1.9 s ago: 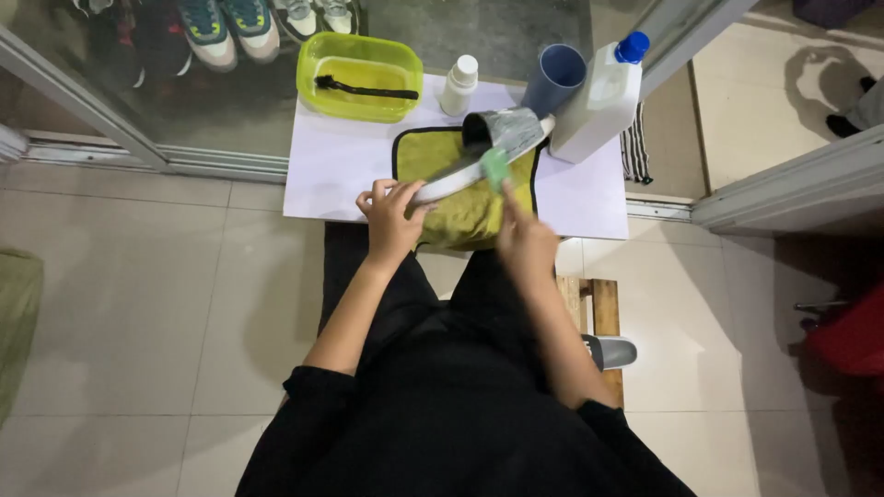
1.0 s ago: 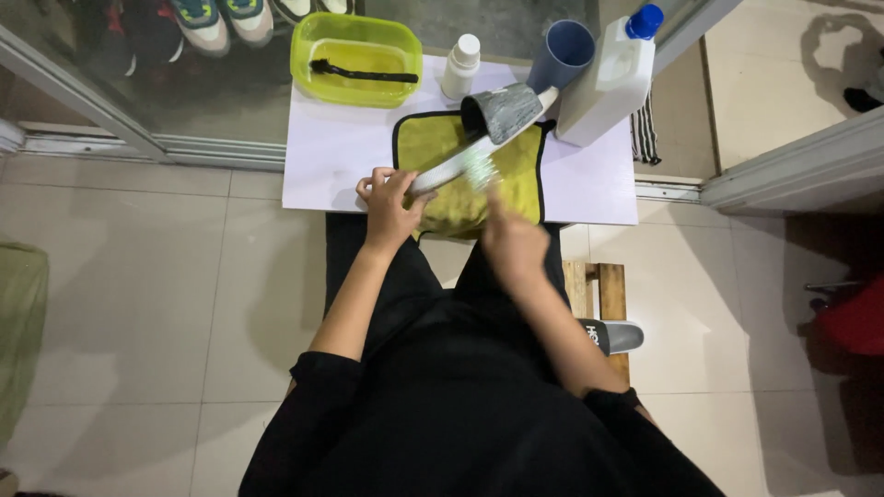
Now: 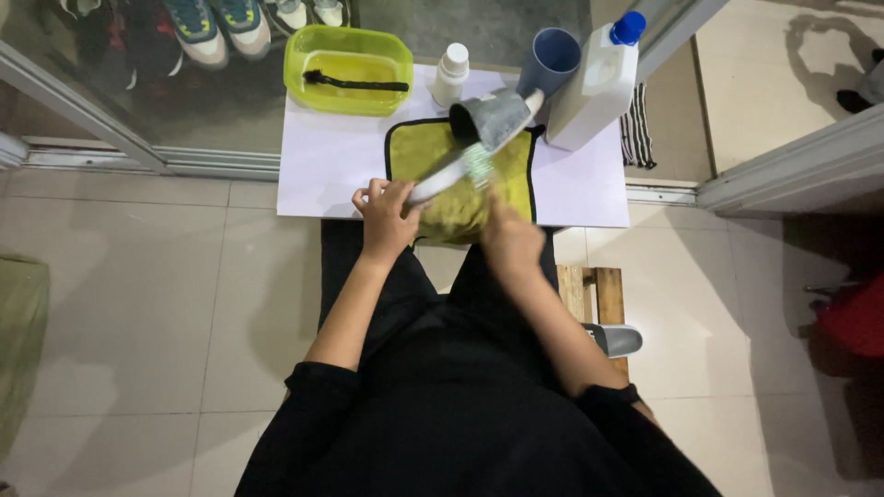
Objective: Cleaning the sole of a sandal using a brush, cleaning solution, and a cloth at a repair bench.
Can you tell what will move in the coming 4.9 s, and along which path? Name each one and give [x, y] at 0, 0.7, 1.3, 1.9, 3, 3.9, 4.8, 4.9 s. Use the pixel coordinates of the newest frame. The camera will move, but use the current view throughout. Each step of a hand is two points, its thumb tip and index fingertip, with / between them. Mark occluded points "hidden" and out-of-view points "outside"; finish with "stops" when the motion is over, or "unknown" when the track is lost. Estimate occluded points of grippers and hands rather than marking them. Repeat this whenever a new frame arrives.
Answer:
green scrub brush: [482, 175] [504, 165] [485, 179] [442, 211] [374, 49] [438, 55] [497, 165] [447, 202]
right hand: [492, 211]/[485, 189] [508, 202]/[505, 170] [497, 217]/[487, 188] [466, 240]/[448, 214] [383, 60]/[388, 61] [455, 90]/[446, 50] [502, 198]/[495, 169] [465, 234]/[452, 212]

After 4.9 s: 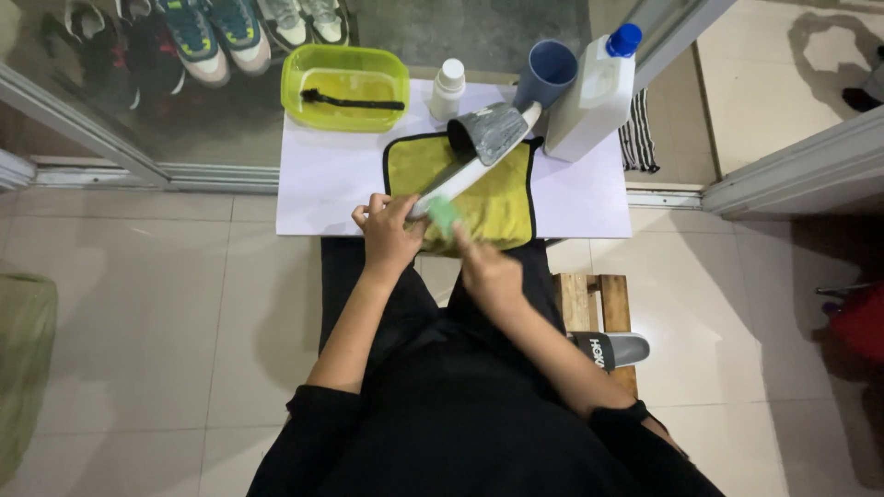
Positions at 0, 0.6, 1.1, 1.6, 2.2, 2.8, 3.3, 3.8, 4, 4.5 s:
green scrub brush: [449, 221] [452, 220] [509, 178] [457, 219] [470, 206] [497, 182] [454, 218] [504, 171] [459, 208] [499, 164]
right hand: [468, 253]/[454, 231] [472, 254]/[466, 243] [518, 214]/[510, 184] [474, 249]/[463, 227] [480, 238]/[474, 223] [505, 219]/[495, 187] [476, 247]/[462, 222] [505, 204]/[502, 174] [481, 239]/[477, 220] [513, 207]/[505, 169]

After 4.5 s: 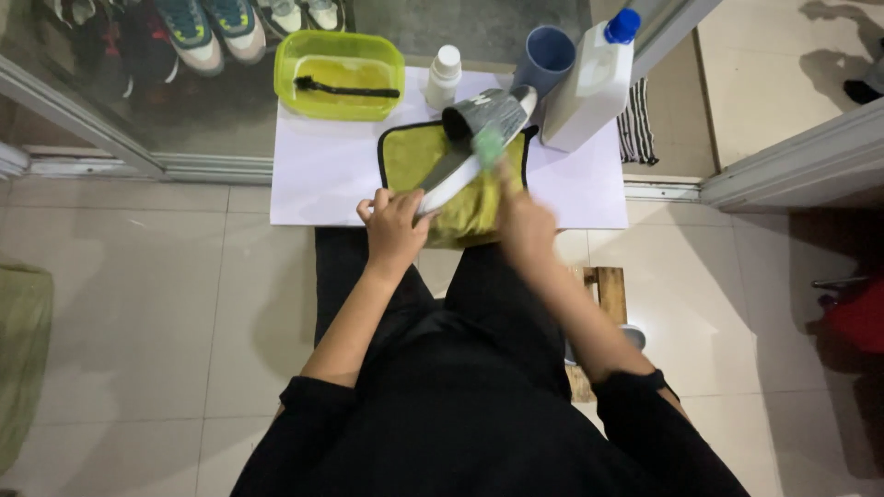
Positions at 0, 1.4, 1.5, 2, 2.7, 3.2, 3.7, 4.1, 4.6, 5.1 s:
grey slide sandal with white sole: [471, 150] [465, 146] [464, 145] [467, 150] [464, 145] [458, 143] [459, 141] [453, 142] stops
green scrub brush: [495, 157] [497, 156] [450, 198] [491, 170] [479, 164] [509, 122] [464, 173] [469, 163] [495, 127] [500, 100]
left hand: [431, 216]/[422, 197] [428, 212]/[415, 191] [422, 212]/[414, 193] [430, 216]/[418, 195] [426, 212]/[412, 190] [420, 209]/[408, 186] [422, 207]/[409, 188] [420, 208]/[406, 188] [423, 214]/[410, 191] [427, 211]/[411, 196]
right hand: [509, 200]/[500, 162] [508, 196]/[500, 160] [474, 232]/[456, 202] [505, 208]/[497, 182] [500, 200]/[504, 198] [515, 165]/[513, 127] [466, 224]/[468, 178] [462, 216]/[473, 166] [486, 177]/[501, 128] [492, 144]/[506, 101]

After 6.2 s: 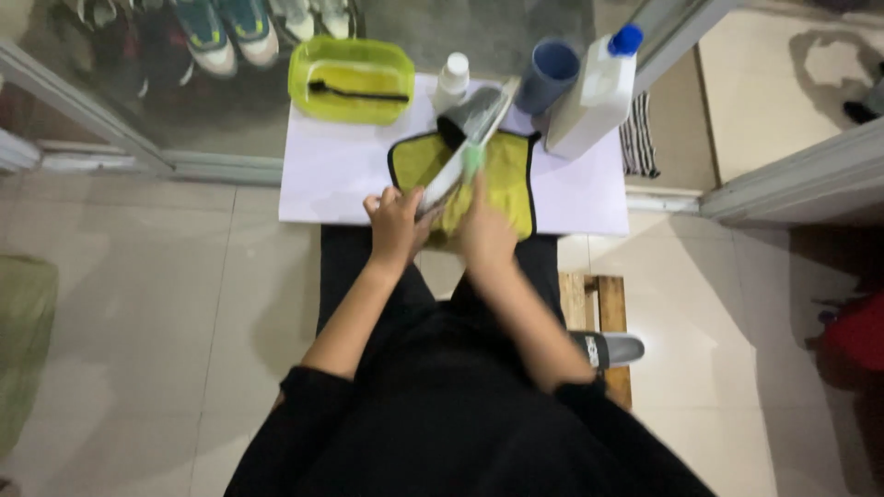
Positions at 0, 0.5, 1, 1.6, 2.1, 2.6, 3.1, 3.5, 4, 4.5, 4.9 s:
grey slide sandal with white sole: [461, 148] [471, 150] [480, 152] [472, 156] [481, 177] [478, 171] [474, 165] [476, 171] [487, 177] [489, 183] [479, 198]
green scrub brush: [475, 168] [507, 128] [525, 125] [572, 160] [545, 192] [492, 190] [439, 234] [531, 176] [595, 175] [559, 187] [543, 193]
left hand: [437, 210]/[422, 190] [442, 218]/[431, 197] [439, 222]/[434, 197] [435, 215]/[421, 193] [424, 223]/[432, 205] [433, 230]/[427, 209] [427, 231]/[421, 207] [428, 220]/[420, 197] [404, 170]/[425, 146] [419, 146]/[435, 132] [454, 167]/[412, 161]
right hand: [472, 219]/[479, 173] [490, 182]/[510, 139] [523, 176]/[524, 130] [567, 190]/[579, 160] [548, 219]/[548, 192] [496, 229]/[492, 215] [454, 265]/[442, 243] [531, 204]/[535, 176] [595, 206]/[606, 179] [565, 212]/[563, 188] [551, 216]/[549, 194]

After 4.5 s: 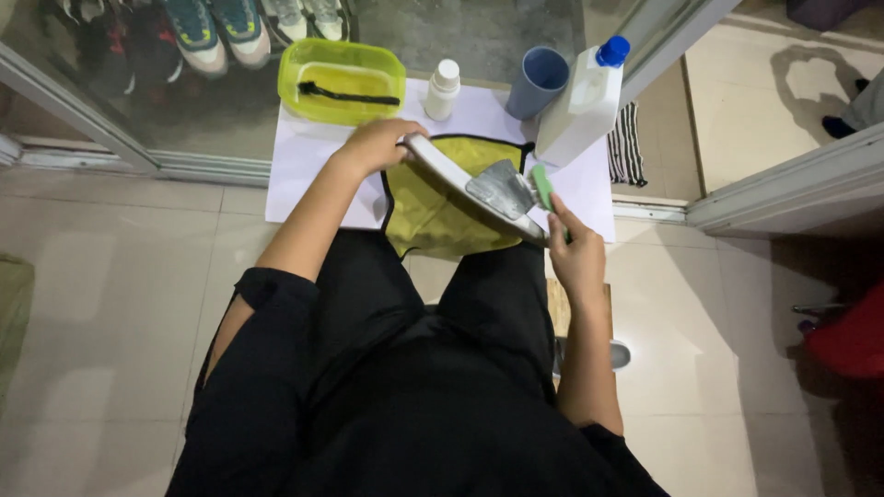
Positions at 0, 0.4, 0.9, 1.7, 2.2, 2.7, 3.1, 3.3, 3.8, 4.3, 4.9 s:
grey slide sandal with white sole: [478, 189] [467, 203] [462, 179] [394, 193] stops
green scrub brush: [546, 195] [530, 200] [549, 206] [511, 175] [509, 178] [503, 176] [502, 180] [498, 178] [503, 174] stops
left hand: [409, 151]/[425, 137] [443, 172]/[402, 164] [467, 153]/[443, 133] [469, 180]/[464, 159] stops
right hand: [551, 219]/[550, 195] [538, 223]/[536, 201] [558, 228]/[557, 203] [508, 200]/[511, 174] [507, 200]/[509, 176] [501, 204]/[506, 181] [500, 194]/[503, 187] [494, 209]/[500, 181] [504, 191]/[504, 173] [491, 205]/[498, 174] [505, 189]/[506, 171]

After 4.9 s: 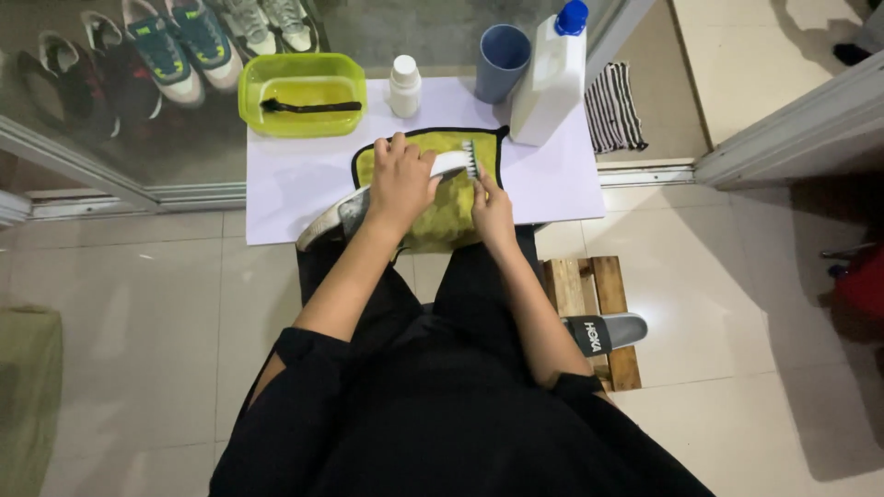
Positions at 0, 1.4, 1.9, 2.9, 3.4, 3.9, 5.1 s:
grey slide sandal with white sole: [362, 202] [361, 201] [357, 197] [403, 142] [339, 165] [357, 161] [416, 141]
green scrub brush: [472, 166] [461, 164] [473, 178] [470, 67] [297, 76] [320, 64] [436, 111]
left hand: [436, 181]/[428, 160] [435, 179]/[426, 160] [430, 181]/[423, 161] [395, 144]/[359, 142] [298, 171]/[280, 158] [336, 161]/[314, 158] [416, 145]/[397, 109]
right hand: [477, 182]/[477, 164] [464, 190]/[466, 165] [477, 196]/[477, 177] [486, 99]/[480, 66] [312, 80]/[306, 72] [336, 75]/[329, 64] [453, 144]/[461, 152]

